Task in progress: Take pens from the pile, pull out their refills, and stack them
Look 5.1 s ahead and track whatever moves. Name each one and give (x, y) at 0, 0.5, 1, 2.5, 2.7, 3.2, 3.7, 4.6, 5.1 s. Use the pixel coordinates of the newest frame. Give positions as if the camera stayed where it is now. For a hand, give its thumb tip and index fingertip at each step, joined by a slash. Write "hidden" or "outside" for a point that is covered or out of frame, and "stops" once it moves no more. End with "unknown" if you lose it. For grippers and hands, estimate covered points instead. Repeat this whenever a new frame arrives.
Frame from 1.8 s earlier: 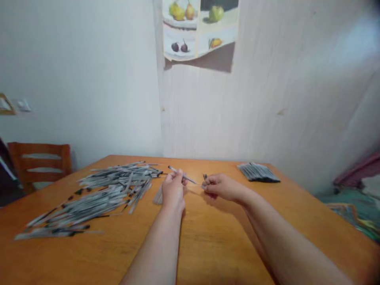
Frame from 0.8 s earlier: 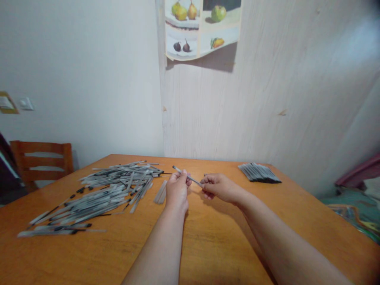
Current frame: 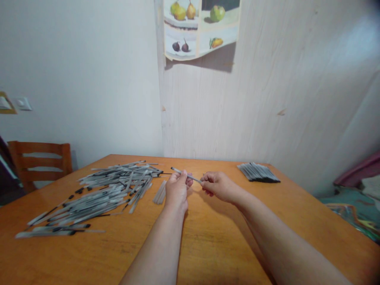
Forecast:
translucent pen with black end: (188, 177) (188, 176) (189, 175) (194, 171) (201, 175) (213, 184) (249, 181) (269, 197) (268, 196)
left hand: (187, 169)/(186, 174) (188, 170)/(186, 175) (189, 169)/(187, 173) (198, 172)/(197, 168) (202, 177)/(204, 174) (208, 185)/(212, 183) (207, 183)/(209, 177) (203, 178)/(203, 175) (203, 178)/(202, 175)
right hand: (202, 185)/(203, 188) (204, 185)/(203, 188) (205, 184)/(205, 188) (210, 168)/(211, 175) (208, 164)/(211, 175) (217, 186)/(219, 191) (260, 189)/(260, 193) (277, 206)/(278, 208) (275, 206)/(277, 208)

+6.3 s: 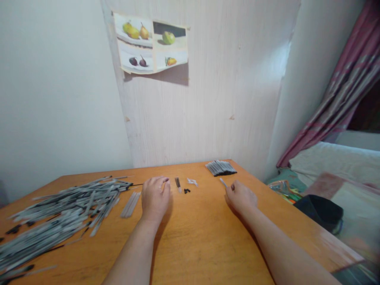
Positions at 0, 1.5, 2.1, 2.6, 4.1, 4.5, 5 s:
translucent pen barrel: hidden hidden hidden (136, 199) (150, 196) (166, 201) (163, 195)
left hand: (169, 182)/(169, 181) (161, 185)/(161, 183) (141, 201)/(139, 198) (136, 206)/(134, 205) (144, 202)/(145, 202) (165, 202)/(166, 204) (167, 194)/(168, 194)
right hand: (230, 188)/(232, 192) (182, 201)/(183, 205) (182, 201)/(184, 206) (182, 201)/(184, 206) (182, 201)/(183, 205) (180, 200)/(178, 190) (174, 203)/(174, 204)

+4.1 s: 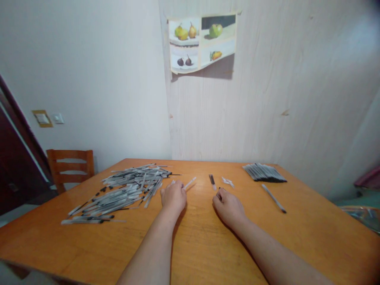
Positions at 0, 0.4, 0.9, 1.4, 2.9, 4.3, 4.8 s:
translucent pen barrel: (188, 185) (203, 193) (201, 187) (193, 188) stops
left hand: (183, 189)/(183, 189) (202, 194)/(202, 196) (205, 186)/(205, 187) (193, 179)/(196, 181) (196, 180)/(198, 185) stops
right hand: (218, 197)/(218, 202) (216, 196)/(214, 186) (210, 197)/(210, 198) (227, 192)/(223, 190) (214, 183)/(214, 184) (211, 195)/(212, 193) (204, 192)/(207, 195)

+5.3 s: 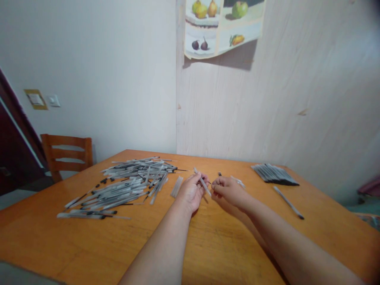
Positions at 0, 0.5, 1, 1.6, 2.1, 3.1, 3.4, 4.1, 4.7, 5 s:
translucent pen barrel: (203, 183) (201, 179) (212, 188) (216, 192) (217, 195) (216, 194) (216, 194) stops
black ink refill: (211, 184) (213, 173) (232, 162) (235, 165) (232, 170) (216, 197) (215, 197) stops
left hand: (200, 173)/(203, 175) (199, 171)/(201, 173) (218, 180)/(219, 181) (225, 186)/(224, 189) (227, 190)/(226, 192) (224, 186)/(225, 189) (223, 186)/(224, 189) (222, 184)/(223, 188) stops
right hand: (214, 188)/(215, 192) (218, 172)/(219, 172) (246, 152)/(245, 151) (247, 150)/(246, 148) (243, 154)/(245, 150) (225, 167)/(225, 171) (222, 170)/(223, 175) (223, 170)/(221, 179) (238, 177)/(238, 180) (238, 189)/(239, 191)

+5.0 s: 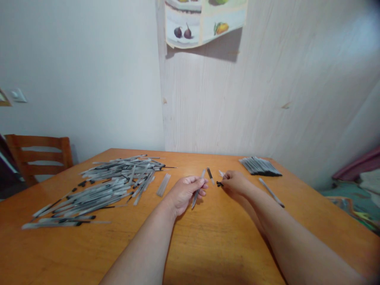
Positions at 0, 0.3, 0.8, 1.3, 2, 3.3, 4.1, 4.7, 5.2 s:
translucent pen barrel: (198, 189) (198, 189) (199, 189) (199, 190) (203, 198) (204, 197) (203, 196) stops
black ink refill: (197, 193) (197, 193) (197, 193) (197, 195) (200, 201) hidden hidden hidden hidden
small black pen end plug: hidden (222, 183) (223, 184) (222, 174) (217, 181) (218, 183) (218, 183) (216, 182) hidden
left hand: (206, 182)/(207, 184) (206, 181)/(207, 184) (206, 181)/(207, 185) (207, 183)/(208, 187) (212, 192)/(214, 196) (214, 195)/(215, 199) (214, 194)/(214, 200) (213, 193)/(213, 199) (214, 192)/(212, 196)
right hand: (225, 183)/(226, 185) (224, 186)/(225, 187) (225, 187)/(226, 188) (224, 176)/(225, 178) (221, 184)/(221, 182) (221, 186)/(221, 184) (219, 185)/(219, 185) (215, 183)/(218, 185) (209, 177)/(220, 186)

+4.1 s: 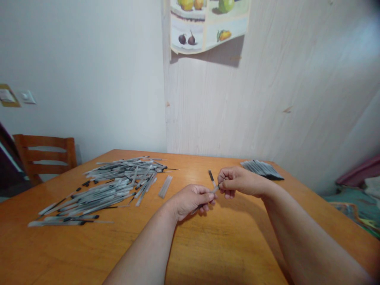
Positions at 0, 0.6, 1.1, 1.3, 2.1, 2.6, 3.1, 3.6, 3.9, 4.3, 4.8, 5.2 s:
small black pen end plug: (220, 185) (218, 185) hidden hidden hidden (213, 177) (214, 177) (215, 177) (214, 176) stops
left hand: (215, 197)/(215, 203) (215, 195)/(214, 201) (215, 194)/(213, 198) (214, 191)/(212, 197) (216, 191)/(213, 197) (213, 188)/(211, 195) (216, 192)/(213, 196) (214, 189)/(212, 195) (215, 190)/(212, 195) (215, 190)/(212, 196) (210, 184)/(212, 189) (210, 187)/(213, 194)
right hand: (220, 188)/(221, 187) (217, 185)/(220, 188) (211, 179)/(222, 189) (212, 174)/(220, 187) (209, 176)/(218, 187) (214, 176)/(215, 179) (212, 177)/(220, 186) (214, 173)/(216, 181) (213, 177)/(217, 183) (211, 176)/(219, 184) (214, 172)/(214, 177) (215, 172)/(216, 176)

